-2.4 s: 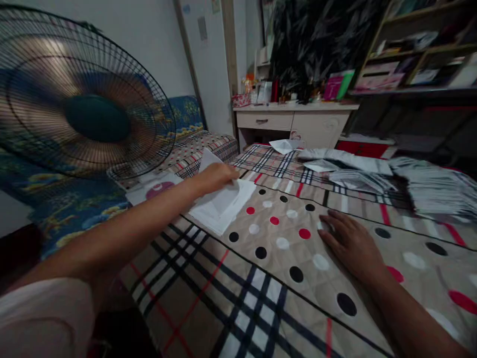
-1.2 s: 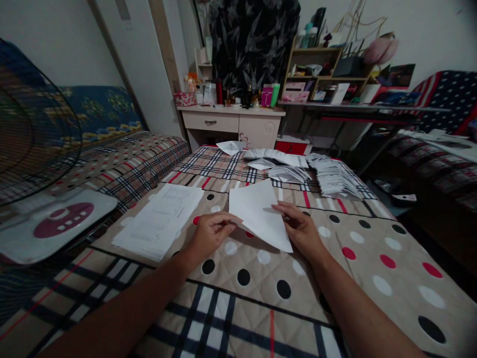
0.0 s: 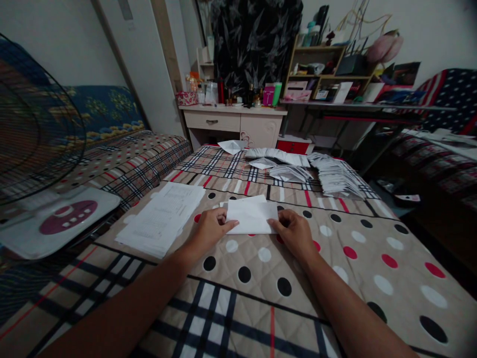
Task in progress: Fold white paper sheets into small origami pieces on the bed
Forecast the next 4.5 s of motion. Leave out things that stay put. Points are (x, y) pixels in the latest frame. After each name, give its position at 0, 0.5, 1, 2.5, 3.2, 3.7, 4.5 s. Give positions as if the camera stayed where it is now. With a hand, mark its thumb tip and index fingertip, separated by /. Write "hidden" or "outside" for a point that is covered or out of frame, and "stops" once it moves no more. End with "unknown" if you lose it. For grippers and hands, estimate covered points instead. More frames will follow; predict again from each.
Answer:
white paper sheet: (251, 216) (250, 210) (258, 208) (258, 212) stops
left hand: (239, 222)/(232, 223) (236, 213)/(233, 213) (247, 202)/(244, 204) (238, 199)/(237, 199) stops
right hand: (271, 219)/(275, 223) (266, 207)/(264, 210) (280, 200)/(275, 205) (277, 204)/(287, 209) (281, 202)/(285, 208) stops

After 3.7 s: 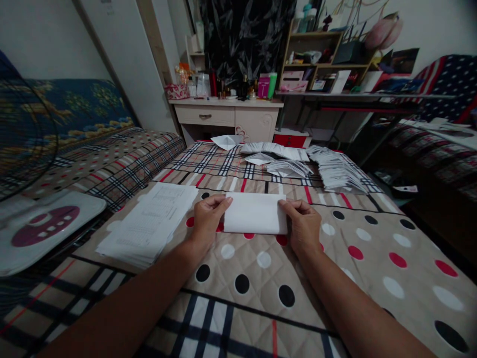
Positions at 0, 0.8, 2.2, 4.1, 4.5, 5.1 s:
white paper sheet: (255, 214) (255, 214) (255, 222) (260, 223) (247, 221) (263, 223)
left hand: (233, 198)/(230, 199) (232, 197)/(230, 199) (232, 208)/(237, 209) (259, 233)/(262, 213) (302, 270)/(288, 214) (234, 237)/(240, 215)
right hand: (281, 201)/(286, 207) (281, 200)/(286, 206) (276, 210)/(280, 211) (268, 233)/(271, 211) (266, 240)/(265, 212) (222, 235)/(229, 210)

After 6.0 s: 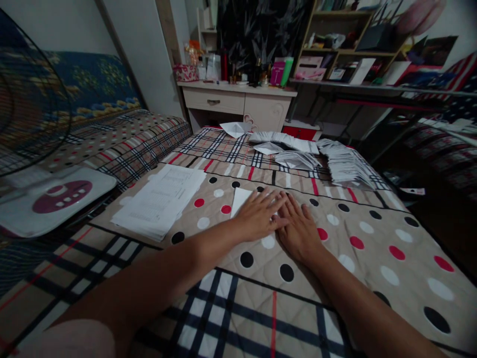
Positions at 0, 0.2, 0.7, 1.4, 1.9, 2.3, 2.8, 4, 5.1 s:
white paper sheet: (246, 202) (259, 210) (261, 208) (276, 198) (266, 203) (270, 198) (269, 192) (267, 199) (270, 199)
left hand: (288, 220)/(286, 195) (262, 204)/(261, 187) (251, 195)/(254, 181) (251, 189)/(260, 181) (255, 214)/(265, 210) (259, 201)/(257, 206) (256, 194)/(253, 196) (255, 187)/(254, 192) (256, 188)/(257, 189)
right hand: (277, 215)/(278, 197) (276, 215)/(277, 197) (287, 211)/(291, 192) (291, 210)/(280, 201) (281, 215)/(274, 210) (285, 204)/(283, 214) (282, 197)/(287, 202) (287, 194)/(283, 197) (290, 193)/(295, 198)

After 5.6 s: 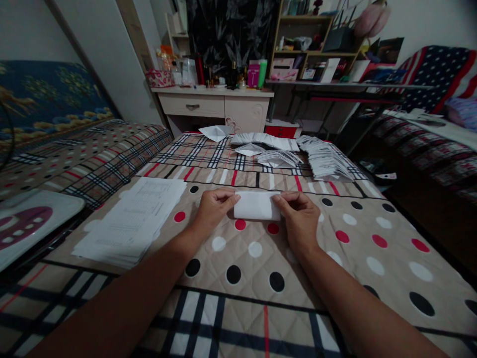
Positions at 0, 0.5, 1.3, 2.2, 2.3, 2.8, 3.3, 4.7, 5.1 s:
white paper sheet: (256, 205) (257, 206) (256, 206) (256, 207) (256, 207) (257, 210) (253, 218) (260, 219) (250, 219)
left hand: (241, 197)/(240, 198) (241, 196)/(238, 198) (240, 196)/(236, 197) (240, 196)/(235, 198) (240, 196)/(235, 198) (241, 199)/(233, 200) (236, 208)/(244, 209) unknown
right hand: (276, 195)/(282, 199) (276, 195)/(281, 199) (275, 195)/(280, 199) (275, 195)/(281, 199) (276, 195)/(282, 200) (275, 197)/(283, 197) (269, 210)/(266, 208) (214, 230)/(233, 196) (261, 219)/(263, 197)

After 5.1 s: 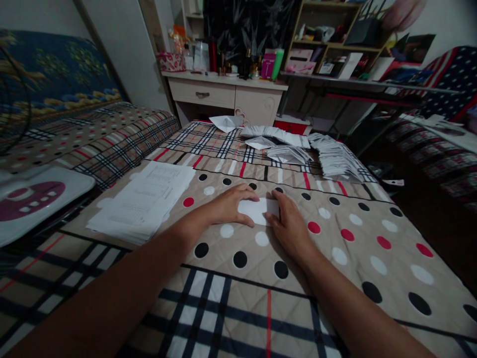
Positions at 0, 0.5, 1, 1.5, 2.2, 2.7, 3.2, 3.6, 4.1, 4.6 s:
white paper sheet: (257, 211) (258, 211) (260, 205) (272, 185) (264, 182) (269, 183) (294, 182) (272, 183) (270, 185) (269, 187)
left hand: (254, 228)/(262, 203) (255, 226)/(264, 202) (256, 222)/(260, 187) (283, 211)/(276, 205) (274, 205)/(269, 207) (259, 198)/(256, 204) (238, 181)/(239, 186) (274, 197)/(267, 210) (273, 198)/(267, 211) (270, 200)/(263, 212)
right hand: (268, 211)/(271, 190) (270, 208)/(275, 200) (270, 206)/(276, 214) (283, 193)/(285, 199) (272, 198)/(269, 208) (278, 197)/(279, 212) (300, 194)/(302, 208) (283, 198)/(285, 210) (285, 198)/(291, 214) (289, 197)/(297, 219)

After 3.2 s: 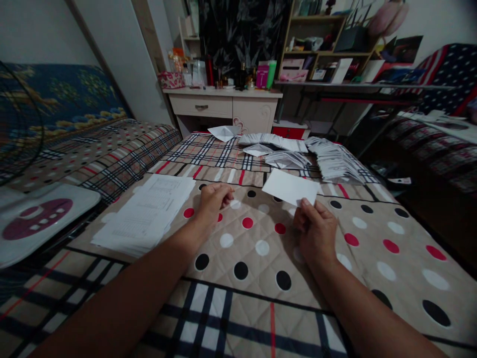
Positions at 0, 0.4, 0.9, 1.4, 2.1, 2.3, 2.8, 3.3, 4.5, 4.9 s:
white paper sheet: (291, 188) (269, 190) (267, 192) (266, 194) (260, 200) (270, 187) (269, 189) (269, 205) (274, 215) (277, 209)
left hand: (236, 190)/(237, 195) (271, 205)/(266, 217) (270, 206)/(265, 219) (268, 208)/(262, 220) (251, 194)/(245, 208) (266, 205)/(258, 215) (258, 196)/(260, 223) (272, 216)/(257, 232) (268, 215)/(256, 221) (261, 200)/(252, 217)
right hand: (297, 200)/(301, 214) (280, 205)/(283, 216) (282, 204)/(290, 220) (286, 203)/(296, 226) (274, 209)/(283, 225) (275, 206)/(279, 222) (271, 209)/(277, 225) (285, 202)/(291, 220) (284, 202)/(287, 208) (290, 200)/(293, 207)

